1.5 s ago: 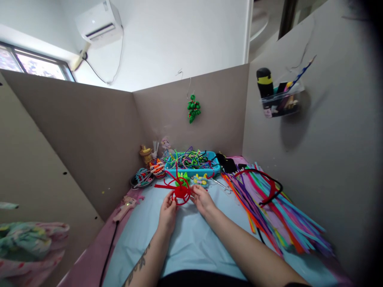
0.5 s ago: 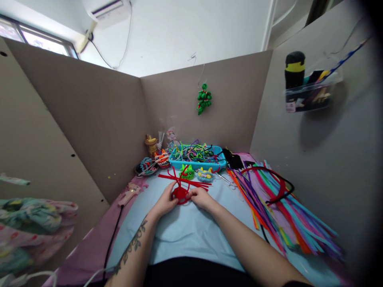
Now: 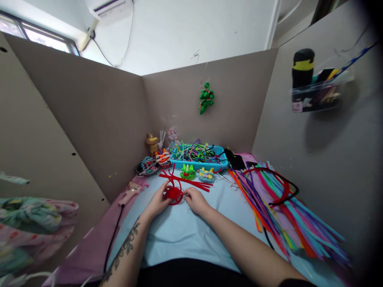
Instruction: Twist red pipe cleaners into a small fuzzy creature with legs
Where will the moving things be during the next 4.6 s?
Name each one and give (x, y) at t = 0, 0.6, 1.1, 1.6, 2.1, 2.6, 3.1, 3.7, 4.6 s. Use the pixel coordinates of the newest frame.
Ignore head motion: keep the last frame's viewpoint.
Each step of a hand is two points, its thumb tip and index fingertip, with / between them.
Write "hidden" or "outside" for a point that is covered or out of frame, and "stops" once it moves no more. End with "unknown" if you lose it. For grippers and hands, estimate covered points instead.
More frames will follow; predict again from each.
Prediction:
left hand: (170, 198)/(170, 182) (173, 203)/(175, 198) stops
right hand: (187, 199)/(182, 197) (185, 197)/(182, 198) (179, 200)/(176, 200) stops

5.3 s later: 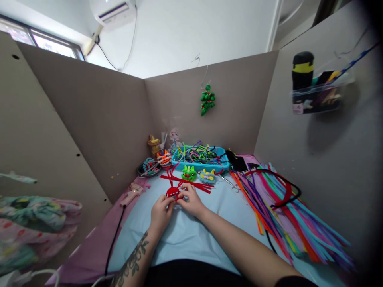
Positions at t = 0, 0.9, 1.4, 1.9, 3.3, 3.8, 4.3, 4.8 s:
left hand: (174, 202)/(176, 202) (174, 203)/(177, 202) (164, 204)/(170, 202) (172, 208)/(177, 205) stops
right hand: (179, 200)/(178, 200) (181, 198)/(180, 197) (188, 199)/(181, 200) (186, 203)/(179, 202) stops

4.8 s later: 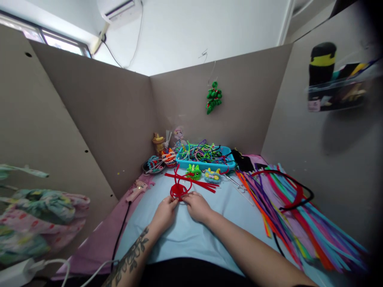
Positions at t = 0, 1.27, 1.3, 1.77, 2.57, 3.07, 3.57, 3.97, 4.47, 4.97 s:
left hand: (175, 206)/(181, 201) (174, 198)/(171, 181) (174, 198)/(171, 181) (174, 199)/(171, 181) (178, 199)/(170, 178) (176, 195)/(172, 182) (176, 194)/(173, 183) (177, 194)/(176, 185) stops
right hand: (189, 203)/(181, 200) (187, 196)/(186, 194) (187, 196)/(185, 195) (184, 201)/(182, 203) (182, 195)/(183, 195) (184, 194)/(188, 194) (183, 197)/(186, 192) (186, 194)/(189, 194) stops

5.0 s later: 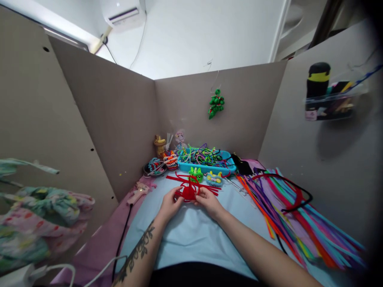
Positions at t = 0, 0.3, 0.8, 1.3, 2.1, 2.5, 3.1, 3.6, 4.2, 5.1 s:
red pipe cleaner creature: (189, 192) (187, 194) (183, 185) (184, 181) (187, 186) (185, 187) stops
left hand: (182, 197)/(182, 188) (186, 202)/(186, 189) (187, 191)/(184, 184) (185, 184)/(183, 184) (189, 192)/(186, 178) (188, 192)/(188, 181) (187, 191)/(186, 180) (189, 193)/(189, 182) (180, 182)/(178, 183) (188, 189)/(186, 184)
right hand: (194, 197)/(196, 194) (192, 200)/(194, 198) (189, 192)/(193, 192) (190, 184)/(193, 186) (192, 189)/(194, 189) (192, 188)/(191, 187) (191, 187)/(191, 188) (191, 188)/(191, 189) (189, 187)/(188, 188) (191, 186)/(191, 192)

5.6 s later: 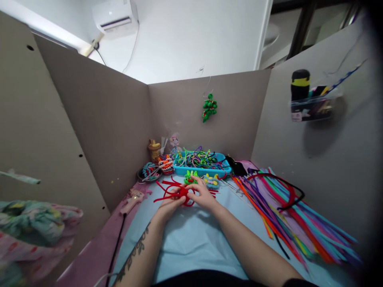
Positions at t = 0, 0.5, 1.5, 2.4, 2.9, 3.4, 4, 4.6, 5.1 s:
red pipe cleaner creature: (183, 192) (184, 195) (188, 187) (188, 187) (187, 187) (186, 187) (186, 187) (187, 186) (192, 181)
left hand: (186, 198)/(185, 186) (186, 201)/(187, 189) (185, 194)/(181, 188) (186, 195)/(186, 189) (185, 195)/(186, 190) (184, 194)/(185, 192) (184, 195)/(185, 191) (185, 193)/(185, 189) (193, 187)/(193, 184)
right hand: (188, 194)/(186, 191) (189, 197)/(192, 197) (193, 183)/(192, 189) (190, 187)/(190, 190) (190, 188)/(190, 190) (189, 188)/(189, 191) (189, 188)/(190, 191) (189, 188)/(189, 192) (195, 183)/(195, 185)

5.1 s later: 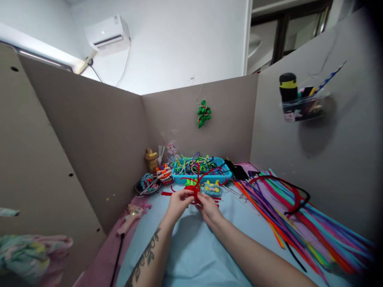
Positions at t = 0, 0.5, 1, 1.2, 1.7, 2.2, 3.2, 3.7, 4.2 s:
red pipe cleaner creature: (193, 192) (190, 194) (187, 196) (186, 196) (183, 193) (186, 195) (189, 195) (188, 193) (180, 194)
left hand: (194, 199)/(194, 195) (189, 200)/(188, 196) (184, 201)/(183, 199) (183, 200)/(182, 198) (181, 196)/(180, 194) (183, 198)/(182, 196) (187, 199)/(186, 196) (186, 197)/(186, 195) (181, 195)/(179, 191)
right hand: (196, 194)/(197, 195) (196, 196)/(195, 198) (201, 197)/(196, 192) (204, 194)/(200, 191) (207, 190)/(204, 188) (197, 194)/(200, 193) (186, 214)/(186, 198) (193, 200)/(194, 200) (183, 226)/(181, 229)

